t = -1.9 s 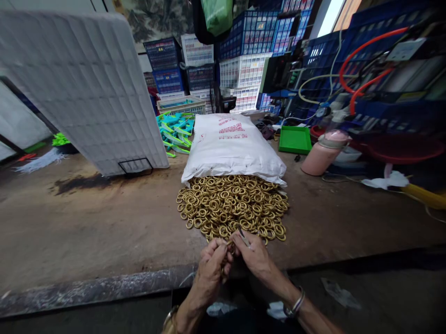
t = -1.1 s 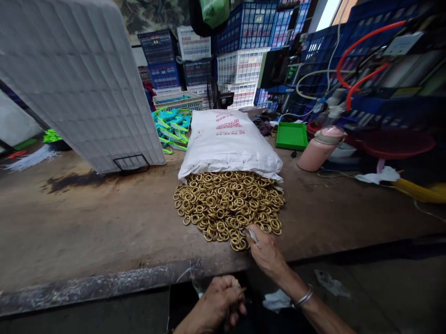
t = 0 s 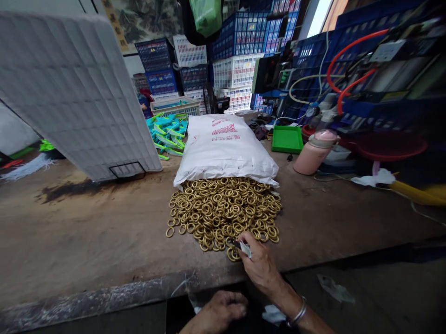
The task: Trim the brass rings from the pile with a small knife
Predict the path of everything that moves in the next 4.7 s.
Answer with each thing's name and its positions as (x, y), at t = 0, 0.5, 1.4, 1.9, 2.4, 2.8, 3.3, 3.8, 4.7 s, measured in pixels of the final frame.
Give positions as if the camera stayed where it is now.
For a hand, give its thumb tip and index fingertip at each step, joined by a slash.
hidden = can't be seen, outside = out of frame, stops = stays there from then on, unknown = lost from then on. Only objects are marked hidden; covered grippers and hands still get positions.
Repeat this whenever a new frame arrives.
small knife with white-wrapped handle: (243, 248) (241, 259) (244, 257) (232, 269) (249, 251) (242, 247) (237, 249) (238, 240) (230, 250)
brass ring: (238, 244) (229, 257) (228, 262) (222, 270) (220, 275) (219, 282) hidden hidden hidden
brass ring: hidden hidden hidden hidden hidden (235, 254) (228, 247) (225, 245) (220, 248)
left hand: (243, 290)/(242, 286) (230, 254)/(228, 262) (225, 262)/(226, 272) (224, 267)/(226, 277) (220, 269)/(222, 277) (220, 260)/(223, 269) (233, 248)/(232, 252) (226, 242)/(225, 249) (219, 245)/(221, 251)
right hand: (244, 250)/(238, 245) (233, 258)/(227, 258) (235, 256)/(233, 264) (245, 276)/(231, 267) (252, 252)/(249, 250) (247, 249)/(245, 248) (241, 250)/(235, 248) (227, 236)/(232, 248) (237, 255)/(228, 253)

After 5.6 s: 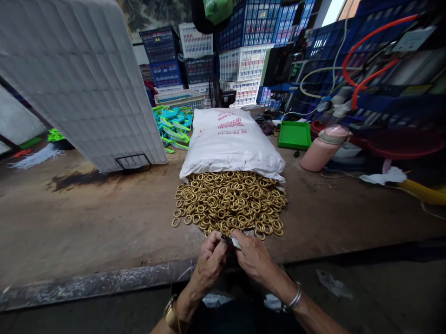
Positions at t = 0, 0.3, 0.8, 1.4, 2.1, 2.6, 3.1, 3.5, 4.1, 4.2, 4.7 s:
small knife with white-wrapped handle: (233, 242) (233, 243) (238, 232) (238, 239) (239, 238) (239, 240) (236, 244) (241, 240) (230, 250) stops
left hand: (227, 239)/(225, 248) (225, 241)/(226, 250) (221, 238)/(224, 246) (222, 237)/(221, 243) (223, 245)/(221, 240) (223, 240)/(220, 241) (224, 240)/(220, 246) (224, 240)/(218, 245) stops
right hand: (243, 249)/(233, 245) (245, 247)/(235, 242) (229, 230)/(230, 248) (227, 236)/(225, 239) (225, 234)/(223, 241) (225, 237)/(224, 235) (224, 239)/(224, 248) (232, 238)/(231, 245) (243, 254)/(232, 250) stops

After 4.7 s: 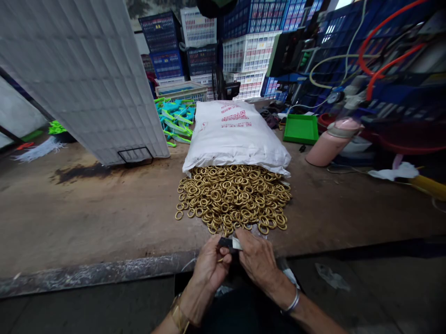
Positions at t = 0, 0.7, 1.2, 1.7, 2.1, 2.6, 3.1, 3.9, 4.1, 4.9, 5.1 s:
small knife with white-wrapped handle: (233, 244) (238, 236) (240, 235) (240, 243) (238, 234) (240, 239) (242, 242) (231, 249) (229, 250) (231, 251) (236, 239)
brass ring: (220, 259) (218, 265) (217, 268) (218, 268) (218, 268) (219, 269) (215, 265) (216, 267) (216, 267) (216, 272) (215, 285)
brass ring: (224, 238) (225, 241) (226, 246) (227, 252) (226, 249) (226, 249) (222, 242) (222, 242) (221, 242) (221, 245) (221, 260)
left hand: (223, 232)/(220, 237) (222, 239)/(215, 244) (225, 243)/(220, 245) (224, 242)/(224, 248) (225, 244)/(225, 246) (221, 243)/(223, 246) (220, 241)/(218, 241) (222, 243)/(219, 240) (222, 242)/(220, 240) (221, 244)/(220, 240) (222, 255)/(221, 252)
right hand: (248, 245)/(237, 244) (254, 239)/(246, 237) (229, 235)/(231, 252) (229, 240)/(228, 243) (227, 234)/(232, 250) (226, 238)/(228, 246) (236, 242)/(229, 241) (240, 252)/(230, 249) (240, 254)/(230, 250) (242, 255)/(231, 248) (250, 246)/(240, 241)

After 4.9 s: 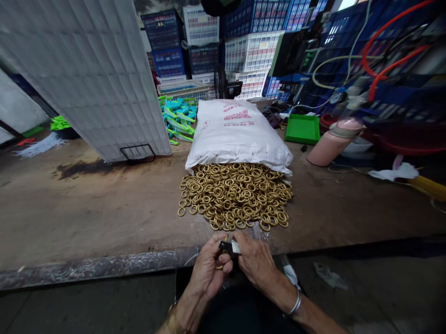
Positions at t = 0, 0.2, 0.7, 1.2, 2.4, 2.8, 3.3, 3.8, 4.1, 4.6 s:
small knife with white-wrapped handle: (233, 247) (238, 236) (230, 225) (228, 222) (251, 226) (252, 226) (251, 233) (241, 242) (241, 241) (244, 231)
brass ring: (220, 266) (219, 279) hidden hidden hidden hidden hidden hidden hidden hidden
brass ring: (224, 240) (224, 254) hidden hidden hidden hidden hidden hidden hidden hidden
brass ring: hidden hidden hidden hidden (235, 227) (239, 230) (237, 236) (234, 240) (235, 241) (230, 247)
left hand: (225, 239)/(223, 236) (226, 250)/(224, 248) (242, 270)/(243, 268) (257, 280)/(257, 276) (234, 222)/(227, 217) (241, 230)/(239, 236) (239, 237)/(240, 245) (238, 238)/(237, 244) (240, 241)/(238, 247) (233, 240)/(236, 246)
right hand: (244, 251)/(233, 244) (252, 243)/(242, 238) (238, 226)/(233, 223) (238, 226)/(232, 221) (242, 220)/(240, 229) (243, 225)/(245, 238) (239, 230)/(241, 240) (251, 249)/(240, 244) (252, 248)/(241, 242) (249, 235)/(243, 224)

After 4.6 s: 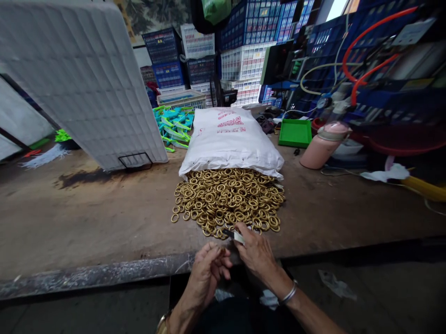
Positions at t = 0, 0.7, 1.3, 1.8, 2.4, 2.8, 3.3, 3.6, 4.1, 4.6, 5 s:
small knife with white-wrapped handle: (236, 237) (245, 237) (241, 235) (241, 235) (233, 247) (233, 233) (224, 237) (240, 229) (241, 232) (235, 233) (233, 237)
brass ring: (218, 252) hidden hidden (217, 270) (214, 272) (213, 274) (206, 267) (211, 267) hidden hidden hidden
brass ring: hidden (228, 238) (230, 245) (227, 244) (224, 245) (220, 253) (209, 258) (213, 260) hidden hidden hidden
left hand: (221, 245)/(224, 251) (229, 239)/(228, 232) (230, 240)/(228, 245) (225, 243)/(227, 251) (224, 245)/(224, 252) (220, 248)/(225, 256) (209, 241)/(211, 248) (218, 240)/(219, 238) (219, 237)/(217, 246) (220, 239)/(223, 246) (223, 241)/(223, 251)
right hand: (241, 240)/(235, 230) (234, 237)/(236, 244) (231, 235)/(234, 243) (232, 233)/(232, 245) (242, 254)/(232, 248) (237, 239)/(231, 235) (234, 240)/(227, 236) (230, 228)/(230, 236) (229, 231)/(229, 235) (225, 232)/(224, 242) (223, 234)/(223, 243)

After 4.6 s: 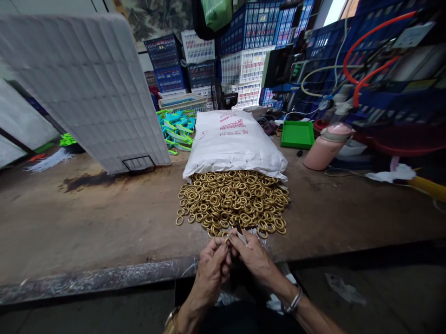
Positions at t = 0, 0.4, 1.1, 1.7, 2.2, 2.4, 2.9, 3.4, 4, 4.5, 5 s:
small knife with white-wrapped handle: (241, 236) (240, 239) (235, 249) (241, 238) (232, 250) (239, 238) (228, 237) (230, 243) (234, 237) (236, 236) (229, 247)
brass ring: (228, 241) (227, 243) (225, 246) (226, 247) (223, 250) (226, 256) (209, 261) hidden hidden hidden hidden
left hand: (227, 242)/(229, 249) (230, 243)/(230, 253) (230, 244)/(226, 250) (224, 251)/(224, 256) (225, 253)/(224, 262) (222, 254)/(224, 264) (209, 245)/(213, 250) (221, 242)/(218, 239) (221, 244)/(224, 256) (219, 243)/(222, 255) (220, 242)/(221, 251)
right hand: (231, 234)/(231, 244) (229, 237)/(230, 246) (244, 255)/(235, 253) (247, 245)/(239, 244) (243, 256)/(232, 251) (245, 244)/(238, 241) (234, 241)/(229, 236) (233, 246)/(229, 247) (225, 238)/(226, 245) (229, 237)/(229, 248) (237, 254)/(227, 248)

